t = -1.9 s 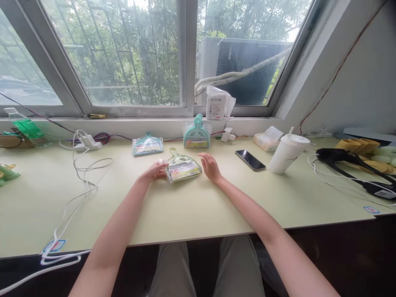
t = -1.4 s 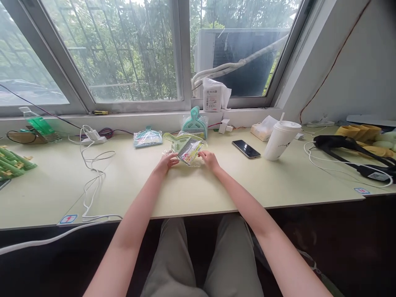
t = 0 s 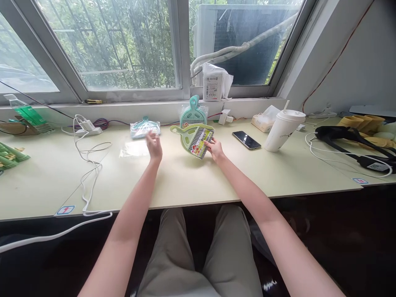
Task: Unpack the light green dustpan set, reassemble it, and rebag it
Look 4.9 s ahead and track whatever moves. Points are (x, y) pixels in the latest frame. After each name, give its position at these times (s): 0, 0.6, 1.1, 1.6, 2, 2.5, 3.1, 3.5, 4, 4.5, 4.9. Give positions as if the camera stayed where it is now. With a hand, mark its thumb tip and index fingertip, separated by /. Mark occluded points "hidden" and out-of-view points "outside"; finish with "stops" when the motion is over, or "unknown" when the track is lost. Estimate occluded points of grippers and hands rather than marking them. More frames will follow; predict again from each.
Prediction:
light green dustpan: (194, 139) (186, 144) (192, 155) (184, 149) (180, 155) (183, 156) (203, 155) stops
small light green brush: (193, 136) (184, 144) (191, 154) (205, 154) (215, 154) (216, 157) (202, 155) stops
colorful label card: (201, 144) (221, 141) (236, 144) stops
right hand: (204, 142)/(206, 137) (227, 137)/(217, 139) (194, 144)/(194, 147) unknown

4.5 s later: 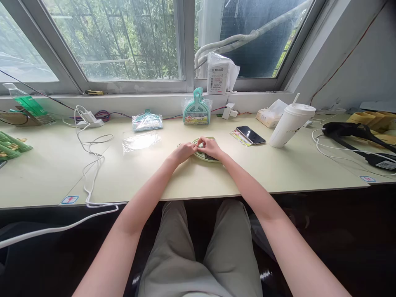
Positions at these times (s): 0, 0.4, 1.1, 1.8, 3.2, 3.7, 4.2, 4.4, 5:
light green dustpan: (206, 152) (206, 152) (197, 138) (181, 132) (196, 138) (195, 139) (194, 136) (194, 135) (197, 136)
small light green brush: (205, 151) (205, 149) (197, 138) (181, 133) (194, 136) (193, 137) (192, 133) stops
colorful label card: (240, 139) (240, 139) (240, 139) (211, 154) (202, 145) (201, 146) (201, 142) (201, 142) (204, 141)
clear plastic bag: (141, 142) (141, 142) (141, 142) (141, 142) (141, 142) (141, 142) (141, 142) (141, 142) (120, 144)
left hand: (190, 150)/(194, 151) (191, 149)/(195, 150) (191, 143)/(193, 138) (171, 131)/(174, 132) (195, 143)/(193, 131) (194, 148)/(192, 133) (192, 146)/(189, 130) (190, 141)/(189, 133) (152, 140)/(148, 132)
right hand: (197, 149)/(198, 146) (199, 149)/(198, 146) (211, 133)/(209, 132) (204, 147)/(202, 143) (199, 139)/(205, 130) (202, 139)/(205, 130) (203, 137)/(201, 136) (201, 140)/(201, 138) (204, 140)/(205, 137)

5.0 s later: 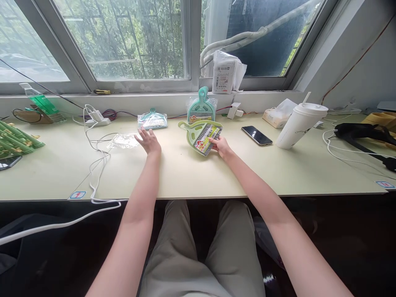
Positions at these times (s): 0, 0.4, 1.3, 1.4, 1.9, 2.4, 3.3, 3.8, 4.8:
light green dustpan: (202, 135) (203, 136) (203, 138) (203, 139) (203, 138) (200, 138) (201, 134) (201, 130) (203, 125)
small light green brush: (200, 133) (201, 133) (202, 136) (201, 136) (201, 136) (199, 135) (199, 132) (200, 128) (202, 124)
colorful label card: (209, 140) (209, 140) (210, 141) (209, 142) (208, 141) (206, 142) (205, 138) (205, 136) (207, 132)
clear plastic bag: (126, 142) (160, 135) (174, 136) (171, 136) (173, 134) (171, 124) (183, 123) (185, 113) (195, 112)
left hand: (156, 138)/(153, 130) (166, 144)/(172, 142) (181, 149)/(187, 145) (179, 148)/(184, 145) (177, 147)/(181, 134) (173, 141)/(177, 129) (184, 138)/(188, 133) (188, 133)/(187, 120) (185, 127)/(195, 126)
right hand: (208, 139)/(210, 136) (209, 138)/(210, 136) (210, 140)/(211, 137) (209, 140)/(210, 138) (209, 140)/(210, 137) (206, 140)/(207, 137) (205, 138)/(206, 136) (204, 133)/(208, 131) (207, 131)/(210, 130)

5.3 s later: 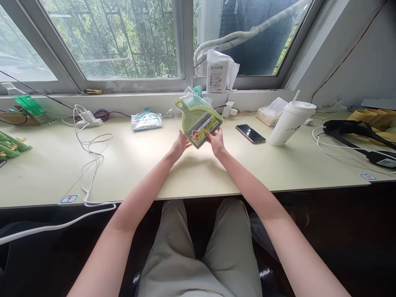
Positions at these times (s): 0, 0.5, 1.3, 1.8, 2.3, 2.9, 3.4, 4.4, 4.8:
light green dustpan: (200, 123) (204, 118) (202, 119) (201, 118) (204, 116) (200, 119) (201, 119) (200, 121) (198, 122)
small light green brush: (200, 122) (204, 117) (202, 118) (201, 116) (204, 114) (200, 117) (201, 118) (200, 120) (198, 121)
clear plastic bag: (194, 111) (196, 104) (197, 107) (195, 105) (198, 105) (199, 114) (201, 120) (201, 124) (198, 124)
left hand: (181, 128)/(195, 128) (189, 130)/(198, 130) (197, 135)/(199, 133) (192, 134)/(193, 133) (196, 132)/(197, 127) (194, 131)/(195, 127) (197, 133)/(199, 131) (196, 139)/(193, 129) (193, 137)/(189, 130)

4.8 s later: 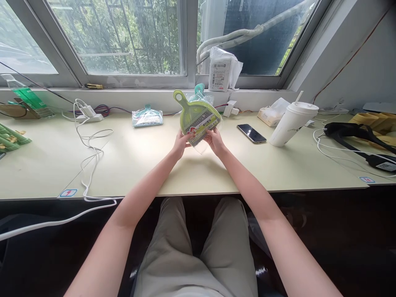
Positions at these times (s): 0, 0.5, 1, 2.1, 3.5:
light green dustpan: (199, 120) (199, 120) (186, 118) (197, 129) (197, 122)
small light green brush: (199, 119) (199, 120) (186, 118) (197, 129) (197, 122)
colorful label card: (203, 129) (203, 129) (191, 128) (200, 139) (197, 132)
clear plastic bag: (199, 122) (200, 123) (191, 122) (198, 131) (197, 123)
left hand: (194, 135)/(190, 128) (196, 136)/(191, 129) (183, 131)/(181, 124) (192, 140)/(195, 139) (186, 132)/(181, 127)
right hand: (204, 127)/(207, 122) (205, 126)/(207, 125) (215, 134)/(211, 124) (214, 130)/(215, 131) (205, 134)/(209, 126)

